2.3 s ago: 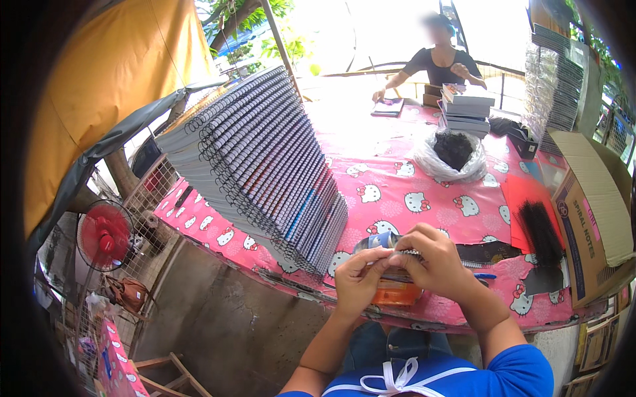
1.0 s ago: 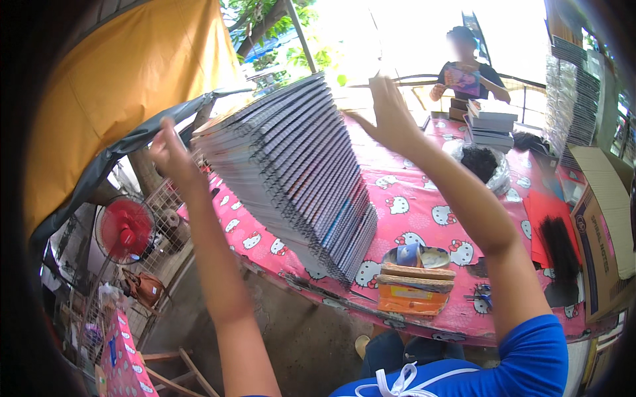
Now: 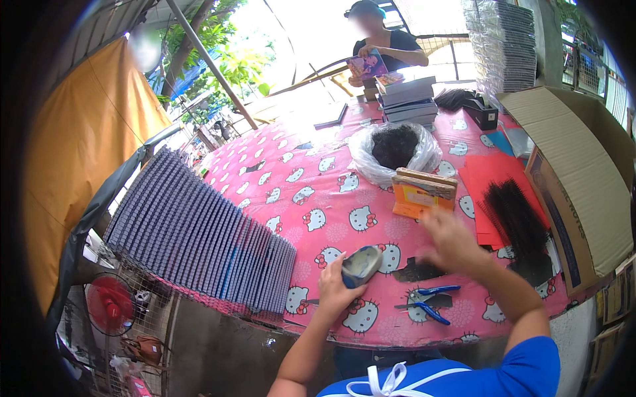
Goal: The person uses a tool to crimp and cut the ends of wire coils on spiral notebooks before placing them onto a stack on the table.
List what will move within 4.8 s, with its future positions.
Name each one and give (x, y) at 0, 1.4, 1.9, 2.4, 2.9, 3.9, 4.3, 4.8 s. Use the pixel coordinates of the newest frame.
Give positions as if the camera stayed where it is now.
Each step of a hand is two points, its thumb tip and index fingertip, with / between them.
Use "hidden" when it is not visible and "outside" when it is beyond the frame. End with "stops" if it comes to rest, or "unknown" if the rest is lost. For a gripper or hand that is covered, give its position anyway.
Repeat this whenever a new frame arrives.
blue-handled cutting pliers: (427, 302) (143, 218) (136, 220) (140, 217) (141, 218) (158, 230) (156, 228) (159, 236)
blue slide sandal: (361, 266) (286, 292) stops
bunch of black wire coil offcuts: hidden hidden hidden hidden (115, 237) (124, 256) (126, 256) (128, 263)
left hand: (369, 287)/(348, 252) (117, 235)/(111, 226) (117, 237)/(111, 226) (118, 235)/(112, 225) (117, 236)/(110, 229) (126, 235)/(123, 239) (129, 237)/(124, 244) (129, 241)/(130, 244)
right hand: (423, 256)/(426, 217) (146, 232)/(149, 198) (140, 234)/(136, 199) (138, 235)/(176, 201) (141, 239)/(176, 199) (155, 250)/(191, 214) (154, 247)/(190, 209) (156, 254)/(190, 219)

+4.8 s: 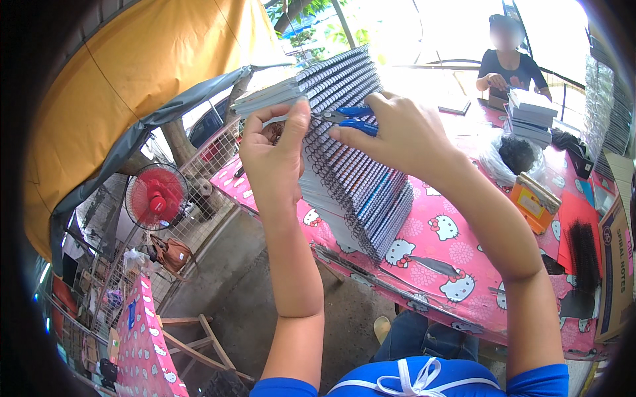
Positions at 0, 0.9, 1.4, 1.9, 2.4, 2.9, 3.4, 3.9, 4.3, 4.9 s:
blue-handled cutting pliers: (348, 118) (356, 136) (355, 142) (358, 147) (362, 159) (367, 169) (371, 173) (369, 178) (366, 183) (368, 184)
bunch of black wire coil offcuts: (275, 132) (283, 147) (287, 151) (289, 153) (287, 163) (291, 173) (301, 179) (298, 184) (307, 186) (312, 190)
left hand: (300, 107)/(291, 113) (312, 128)/(294, 127) (315, 139)/(293, 133) (313, 140)/(292, 131) (313, 149)/(293, 143) (318, 160)/(298, 155) (329, 168)/(306, 159) (324, 172)/(303, 168) (330, 180)/(311, 169) (338, 183)/(319, 176)
right hand: (335, 135)/(381, 122) (341, 151)/(387, 141) (341, 162)/(384, 147) (345, 164)/(391, 156) (349, 174)/(395, 169) (354, 182)/(395, 170) (359, 186)/(398, 169) (359, 194)/(396, 172) (356, 196)/(396, 186) (361, 200)/(397, 184)

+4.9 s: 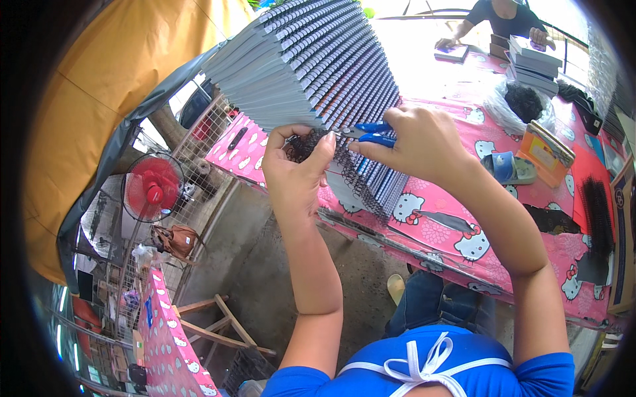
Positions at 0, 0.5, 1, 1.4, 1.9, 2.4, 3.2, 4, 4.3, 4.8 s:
blue-handled cutting pliers: (367, 133) (372, 143) (383, 151) (380, 155) (375, 150) (384, 162) (386, 166) (386, 177) stops
bunch of black wire coil offcuts: (301, 147) (303, 153) (301, 161) (312, 163) (315, 162) (315, 169) (316, 176) (324, 183) (334, 184) (338, 186)
left hand: (331, 135)/(308, 130) (328, 141)/(305, 135) (328, 149)/(304, 144) (339, 153)/(311, 146) (341, 154)/(316, 145) (341, 160)/(316, 153) (341, 163)/(319, 157) (347, 173)/(326, 168) (356, 175)/(334, 169) (363, 181)/(339, 171)
right hand: (360, 152)/(400, 132) (367, 162)/(405, 146) (377, 170)/(411, 150) (373, 174)/(407, 155) (372, 169)/(407, 153) (377, 176)/(412, 162) (379, 181)/(414, 168) (380, 193)/(413, 179) (382, 195)/(412, 177) (385, 189)/(414, 171)

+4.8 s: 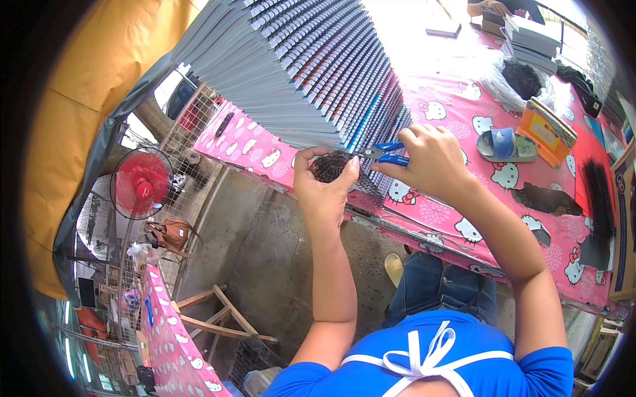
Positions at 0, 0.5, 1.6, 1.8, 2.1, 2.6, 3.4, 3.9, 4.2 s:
blue-handled cutting pliers: (385, 153) (385, 157) (397, 163) (386, 164) (392, 163) (387, 171) (391, 177) (400, 177) (398, 184)
bunch of black wire coil offcuts: (328, 167) (326, 171) (330, 177) (333, 174) (337, 178) (340, 181) (346, 185) stops
left hand: (355, 160)/(328, 151) (349, 160)/(326, 155) (353, 169)/(332, 162) (355, 169)/(333, 161) (355, 171)/(335, 164) (360, 177)/(340, 168) (366, 181)/(346, 174) (367, 184)/(352, 177) (366, 184)/(351, 178)
right hand: (380, 168)/(410, 147) (380, 173)/(407, 144) (389, 177)/(416, 159) (382, 184)/(410, 166) (386, 177)/(411, 157) (382, 185)/(409, 167) (387, 187)/(413, 175) (392, 184)/(416, 167) (393, 197)/(417, 182)

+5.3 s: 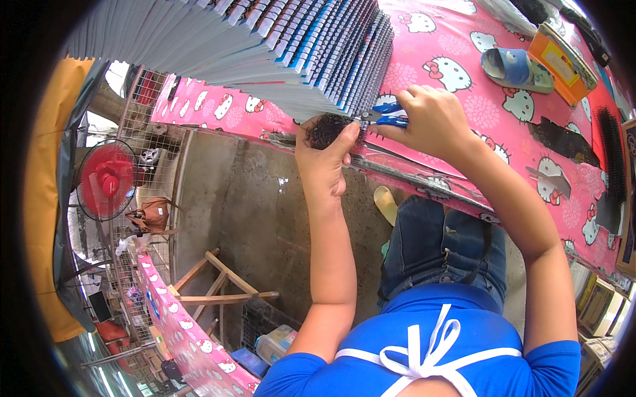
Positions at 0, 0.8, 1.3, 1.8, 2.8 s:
blue-handled cutting pliers: (386, 115) (398, 115) (387, 121) (387, 124) (393, 124)
bunch of black wire coil offcuts: (327, 131) (328, 137) (330, 134) (333, 137) (342, 138)
left hand: (352, 126)/(331, 116) (352, 133)/(331, 125) (356, 129)/(332, 123) (359, 133)/(337, 126) (368, 137)/(331, 129)
right hand: (381, 128)/(406, 106) (391, 129)/(415, 104) (382, 134)/(411, 118) (384, 138)/(411, 118) (395, 137)/(412, 107)

